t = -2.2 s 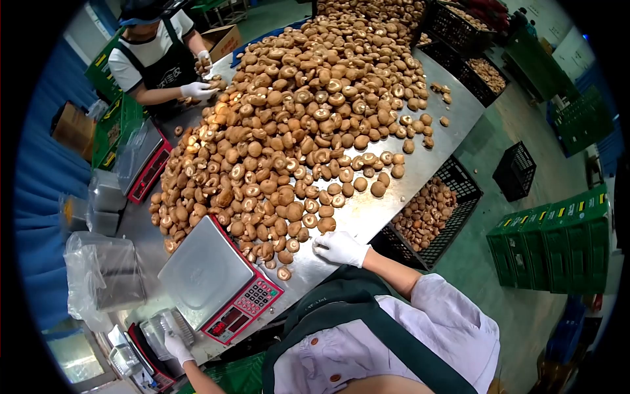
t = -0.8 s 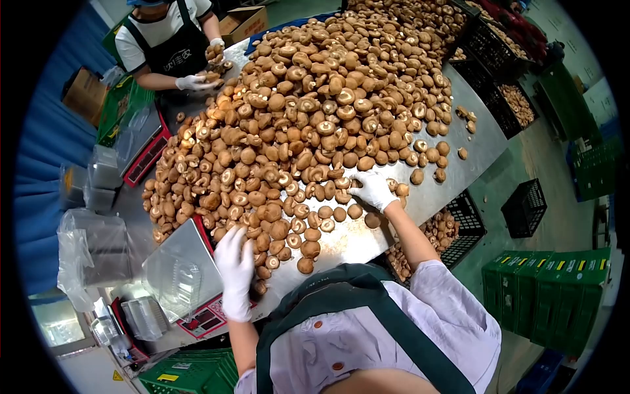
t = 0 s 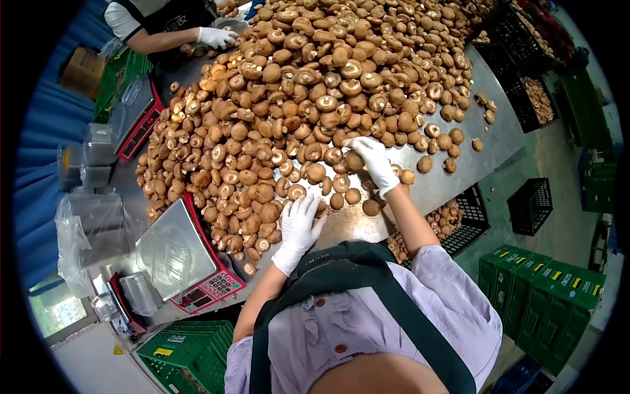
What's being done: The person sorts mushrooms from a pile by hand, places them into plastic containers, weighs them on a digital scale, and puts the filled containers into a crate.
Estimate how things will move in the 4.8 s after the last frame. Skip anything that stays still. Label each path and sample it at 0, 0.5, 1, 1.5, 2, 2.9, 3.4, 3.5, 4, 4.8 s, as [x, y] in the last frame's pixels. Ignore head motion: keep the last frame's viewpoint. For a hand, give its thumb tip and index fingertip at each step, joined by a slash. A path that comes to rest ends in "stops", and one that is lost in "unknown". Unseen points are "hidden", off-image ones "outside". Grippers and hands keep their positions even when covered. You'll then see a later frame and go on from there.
handful of brown mushrooms: hidden hidden [291, 241] [299, 239] [297, 239] [298, 239] [293, 236] [291, 237] [292, 234] [285, 224]
left hand: [322, 216]/[318, 197] [328, 196]/[322, 175] [280, 222]/[289, 219] [290, 222]/[310, 213] [288, 222]/[301, 210] [276, 217]/[306, 218] [264, 222]/[294, 212] [263, 223]/[292, 209] [263, 218]/[293, 206] [258, 215]/[296, 200]
right hand: [353, 146]/[347, 144] [323, 156]/[322, 142] [321, 169]/[321, 152] [314, 208]/[311, 189] [324, 150]/[323, 146] [297, 170]/[304, 157] [335, 182]/[333, 168] [357, 152]/[362, 143] [376, 132]/[367, 137] [312, 240]/[309, 218]

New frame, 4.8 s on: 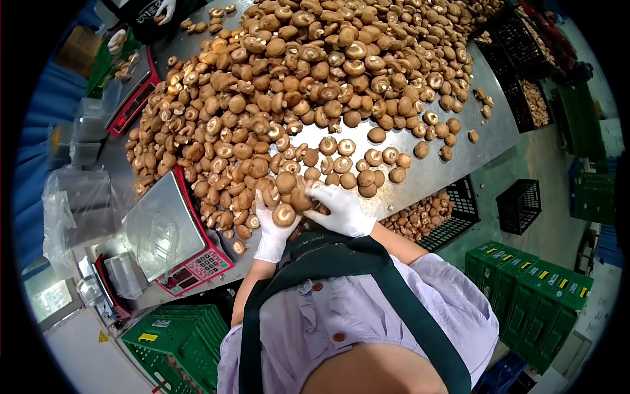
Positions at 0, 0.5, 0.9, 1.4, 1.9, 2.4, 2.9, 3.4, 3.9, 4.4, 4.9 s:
handful of brown mushrooms: [281, 199] [281, 202] [283, 201] [281, 201] [276, 204] [239, 230] [132, 260] [152, 252] [154, 257] stops
pair of brown mushrooms: hidden hidden hidden [355, 134] [347, 138] [306, 129] [149, 238] [162, 230] stops
brown mushroom: hidden hidden hidden hidden hidden hidden hidden hidden [304, 164] [324, 179] [306, 192]
handful of brown mushrooms: hidden hidden hidden hidden hidden hidden hidden hidden hidden [270, 189] [285, 198]
left hand: [252, 189]/[292, 175] [247, 194]/[283, 179] [251, 191]/[288, 180] [252, 191]/[284, 180] [247, 195]/[281, 184] [204, 224]/[235, 207] [113, 273]/[115, 250] [157, 252]/[144, 240] [225, 230]/[216, 214] [274, 200]/[267, 176] [282, 212]/[282, 179]
right hand: [309, 215]/[307, 192] [334, 147]/[325, 133] [377, 130]/[377, 118] [349, 139]/[354, 128] [341, 140]/[347, 121] [300, 131]/[304, 122] [137, 239]/[136, 234] [212, 186]/[214, 170] [310, 161]/[307, 154] [341, 173]/[321, 162] [309, 207]/[304, 175]

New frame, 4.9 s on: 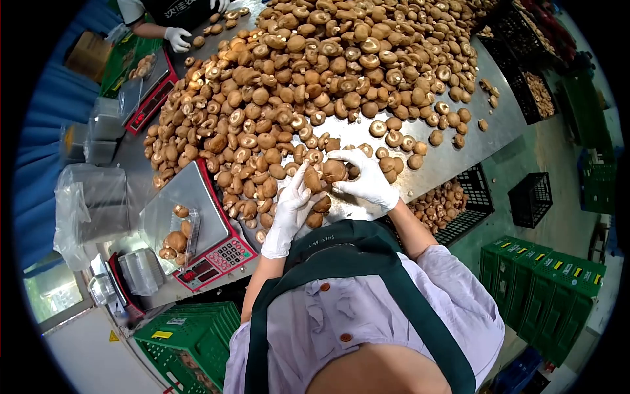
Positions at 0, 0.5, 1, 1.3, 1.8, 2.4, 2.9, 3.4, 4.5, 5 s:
brown mushroom: [334, 171] [331, 171] [389, 174] hidden hidden hidden hidden hidden hidden hidden
handful of brown mushrooms: [312, 179] [312, 180] [298, 184] [297, 187] [284, 198] [289, 209] [287, 209] [285, 207] [285, 200] [284, 213]
left hand: [311, 191]/[308, 163] [301, 188]/[311, 170] [282, 177]/[306, 175] [291, 179]/[310, 185] [267, 187]/[281, 179] [284, 197]/[290, 180] [281, 197]/[289, 181] [281, 195]/[287, 182] [293, 176]/[290, 168] [269, 200]/[282, 191]
right hand: [336, 186]/[331, 156] [335, 186]/[330, 157] [389, 166]/[381, 161] [451, 173]/[461, 167] [344, 154]/[345, 144] [345, 154]/[340, 139] [307, 141]/[307, 120] [315, 131]/[311, 124] [307, 165]/[305, 146] [274, 160]/[270, 146]

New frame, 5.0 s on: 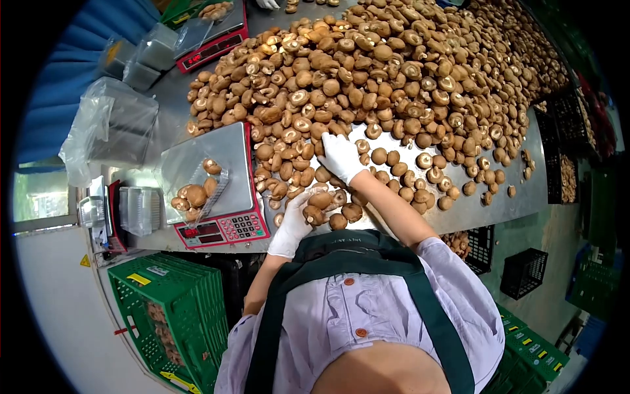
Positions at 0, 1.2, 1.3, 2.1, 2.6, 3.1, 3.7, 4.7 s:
handful of brown mushrooms: [317, 207] [312, 198] [313, 196] [219, 189] [195, 177] [193, 172] [203, 170] [203, 170]
brown mushroom: hidden [332, 151] [336, 160] [506, 168] hidden hidden hidden hidden
brown mushroom: hidden hidden hidden hidden hidden hidden [378, 175] [380, 197]
left hand: [308, 189]/[322, 186] [295, 183]/[315, 175] [295, 178]/[320, 170] [198, 186]/[212, 169] [193, 178]/[185, 162] [179, 161]/[170, 155] [214, 155]/[201, 138] [310, 163]/[319, 138]
right hand: [322, 153]/[323, 138] [341, 154]/[337, 149] [347, 160]/[344, 155] [522, 171]/[520, 162] [458, 147]/[452, 141] [524, 160]/[518, 151] [384, 179]/[385, 170] [373, 201]/[371, 191]

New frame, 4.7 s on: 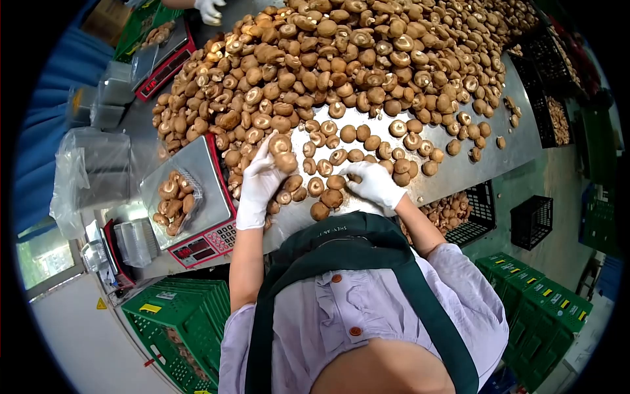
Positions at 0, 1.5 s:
brown mushroom: [354, 177] [311, 177]
pair of brown mushrooms: [282, 154] [314, 203]
left hand: [269, 160]/[276, 133] [292, 172]/[321, 166]
right hand: [348, 183]/[344, 173] [318, 189]/[313, 166]

